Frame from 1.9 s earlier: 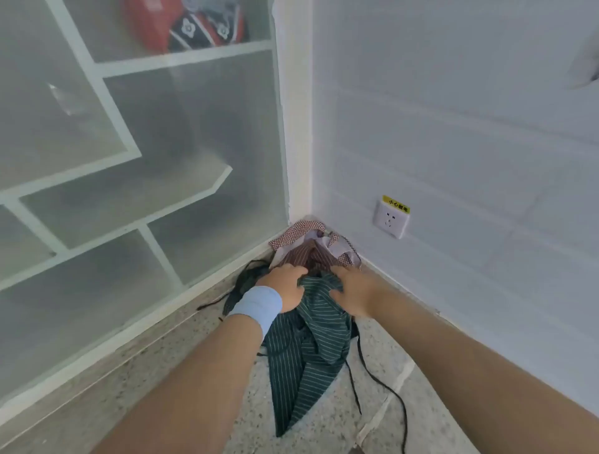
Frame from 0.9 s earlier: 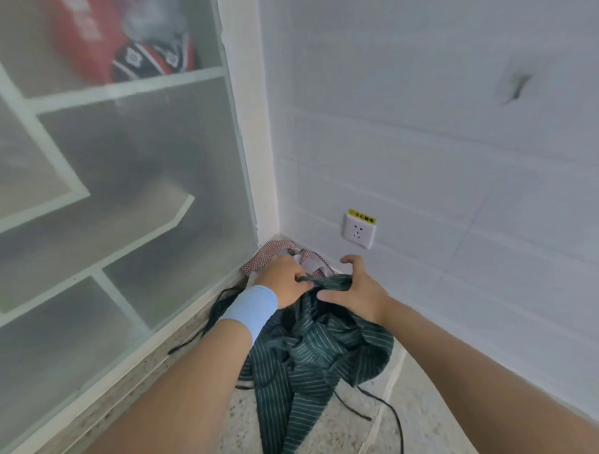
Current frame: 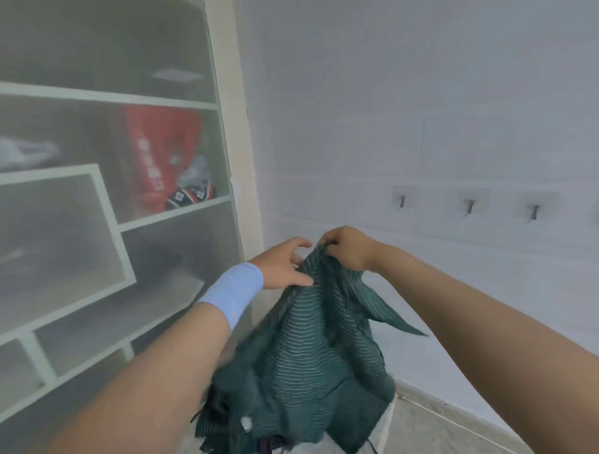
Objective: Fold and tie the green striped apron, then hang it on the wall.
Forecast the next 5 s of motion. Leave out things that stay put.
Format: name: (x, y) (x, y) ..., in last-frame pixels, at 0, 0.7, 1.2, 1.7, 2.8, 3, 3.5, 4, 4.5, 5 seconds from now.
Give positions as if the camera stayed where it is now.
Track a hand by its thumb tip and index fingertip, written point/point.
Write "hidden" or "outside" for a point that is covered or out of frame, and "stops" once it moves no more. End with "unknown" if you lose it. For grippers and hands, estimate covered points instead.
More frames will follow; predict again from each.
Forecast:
green striped apron: (314, 356) (326, 366) (356, 339) (304, 354) (315, 352) (306, 353) (313, 347) (305, 345) (291, 349) (310, 411)
left hand: (310, 282)/(311, 249) (241, 293)/(252, 301) (313, 292)/(315, 306) (294, 249)/(292, 255) (284, 271)/(295, 272) (265, 267)/(278, 259) (295, 257)/(300, 264) (262, 285)/(260, 273) (242, 289)/(252, 294) (252, 294)/(242, 299)
right hand: (327, 248)/(318, 252) (381, 243)/(383, 253) (352, 232)/(362, 234) (324, 307)/(330, 304) (328, 283)/(338, 283) (320, 268)/(331, 281) (316, 240)/(304, 245) (332, 234)/(325, 243) (356, 267)/(351, 291) (361, 283)/(361, 290)

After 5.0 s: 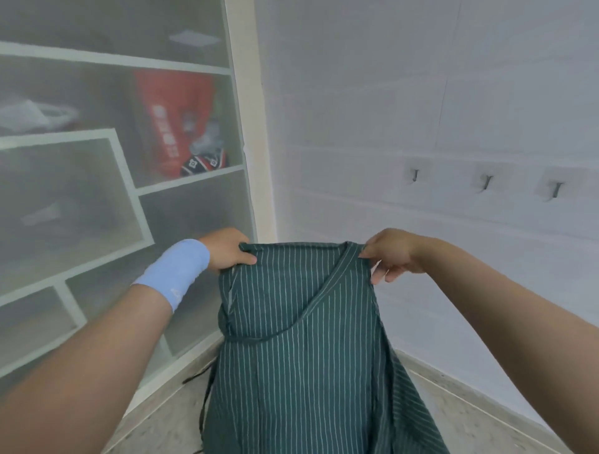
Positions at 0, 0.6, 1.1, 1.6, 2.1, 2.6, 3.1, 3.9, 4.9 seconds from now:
green striped apron: (304, 365) (292, 343) (298, 372) (297, 375) (308, 425) (310, 407) (310, 397) (312, 427) (313, 416)
left hand: (256, 259)/(247, 263) (265, 272)/(264, 274) (289, 355)/(290, 347) (289, 446)/(295, 435) outside/(297, 453) (285, 363)/(297, 353) (294, 336)/(289, 347) (287, 354)/(276, 354) (284, 346)/(279, 351)
right hand: (362, 254)/(363, 261) (329, 268)/(324, 271) (314, 361)/(310, 348) (323, 427)/(325, 429) (322, 447)/(334, 449) (330, 364)/(315, 349) (324, 341)/(323, 341) (343, 369)/(348, 360) (340, 354)/(340, 350)

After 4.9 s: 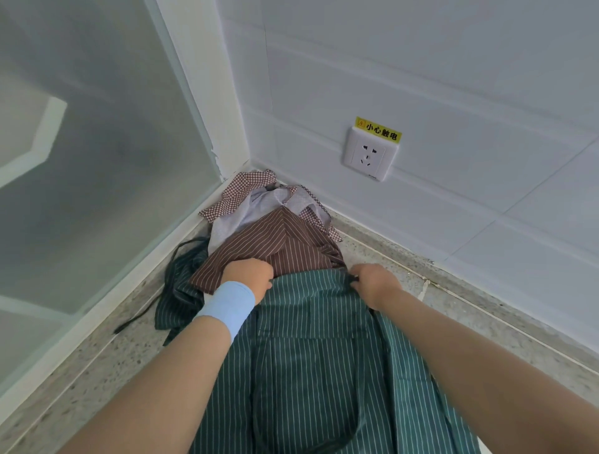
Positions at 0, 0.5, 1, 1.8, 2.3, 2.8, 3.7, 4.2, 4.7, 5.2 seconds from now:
green striped apron: (318, 379) (321, 364) (326, 391) (321, 430) (308, 451) (351, 436) (360, 384) (359, 383) (357, 403) (355, 385)
left hand: (266, 277)/(259, 283) (282, 292)/(300, 280) (282, 383)/(281, 361) outside outside outside (269, 359)/(270, 353) (244, 377)/(233, 361) (264, 364)/(261, 373) (306, 279)/(301, 290)
right hand: (354, 281)/(350, 271) (357, 289)/(346, 256) (354, 354)/(347, 319) outside outside (358, 440)/(353, 451) (298, 384)/(281, 343) (292, 380)/(291, 333) (269, 358)/(265, 337) (328, 296)/(328, 265)

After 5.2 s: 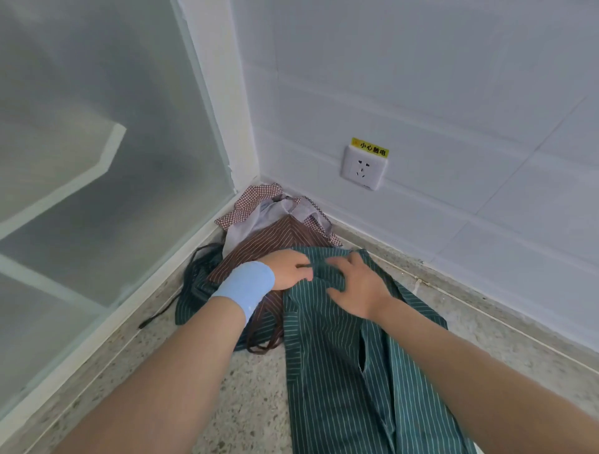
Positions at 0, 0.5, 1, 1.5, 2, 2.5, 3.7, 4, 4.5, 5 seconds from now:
green striped apron: (356, 360) (358, 334) (355, 351) (359, 376) (356, 381) (356, 402) (331, 344) (329, 353) (342, 358) (343, 361)
left hand: (313, 271)/(308, 281) (297, 266)/(295, 255) (301, 296)/(299, 293) (281, 361)/(285, 355) (271, 426)/(275, 433) outside (272, 269)/(276, 258) (282, 285)/(285, 255) (337, 361)/(330, 327) (378, 405)/(380, 387)
right hand: (331, 288)/(330, 262) (337, 223)/(341, 231) (348, 307)/(342, 295) (364, 358)/(356, 340) (355, 407)/(367, 367) outside/(343, 441) (308, 293)/(307, 256) (325, 306)/(323, 272) (383, 365)/(386, 333) (438, 404)/(462, 406)

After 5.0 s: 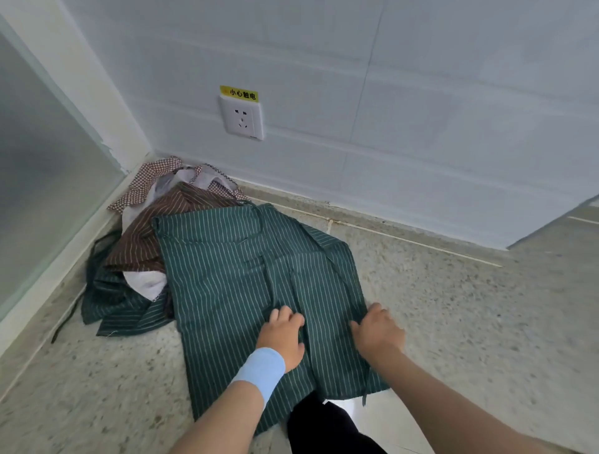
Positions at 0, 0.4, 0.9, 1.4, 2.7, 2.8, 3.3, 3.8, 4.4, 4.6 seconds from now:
green striped apron: (267, 309) (254, 321) (231, 335) (241, 323) (236, 310) (235, 311) (228, 305) (226, 306) (228, 333) (229, 332)
left hand: (302, 336)/(303, 321) (333, 323)/(324, 315) (221, 371)/(220, 378) (224, 268)/(215, 248) (218, 247)/(221, 250) (201, 245)/(202, 249) (198, 238)/(198, 225) (184, 258)/(185, 249) (195, 331)/(200, 339) (216, 368)/(211, 367)
right hand: (353, 319)/(373, 315) (322, 309)/(332, 317) (243, 336)/(249, 344) (273, 270)/(258, 266) (266, 254)/(244, 230) (251, 248)/(243, 237) (246, 254)/(240, 234) (246, 256)/(251, 233) (267, 343)/(257, 309) (269, 359)/(255, 322)

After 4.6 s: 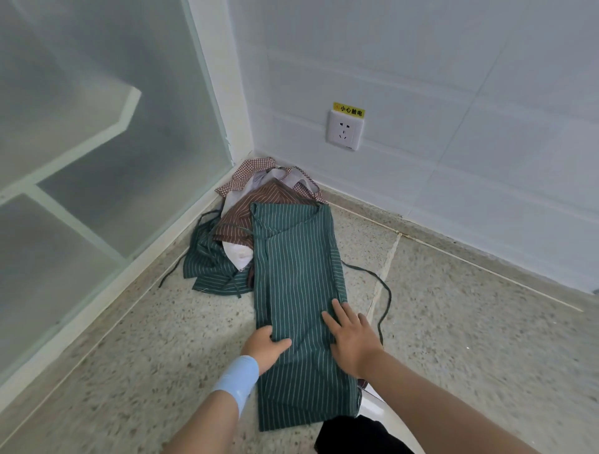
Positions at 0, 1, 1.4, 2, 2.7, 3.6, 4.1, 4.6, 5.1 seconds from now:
green striped apron: (301, 309) (301, 308) (301, 293) (316, 323) (316, 313) (316, 293) (313, 290) (314, 295) (314, 295)
left hand: (289, 335)/(281, 336) (301, 397)/(298, 356) (303, 380)/(305, 347) (297, 306)/(293, 294) (278, 286)/(283, 285) (273, 254)/(268, 250) (320, 285)/(311, 263) (305, 303)/(304, 287) (312, 342)/(318, 311)
right hand: (333, 340)/(325, 306) (355, 393)/(323, 359) (352, 344)/(354, 357) (356, 298)/(358, 313) (355, 284)/(349, 283) (336, 243)/(343, 248) (322, 273)/(316, 256) (323, 300)/(323, 276) (339, 334)/(330, 306)

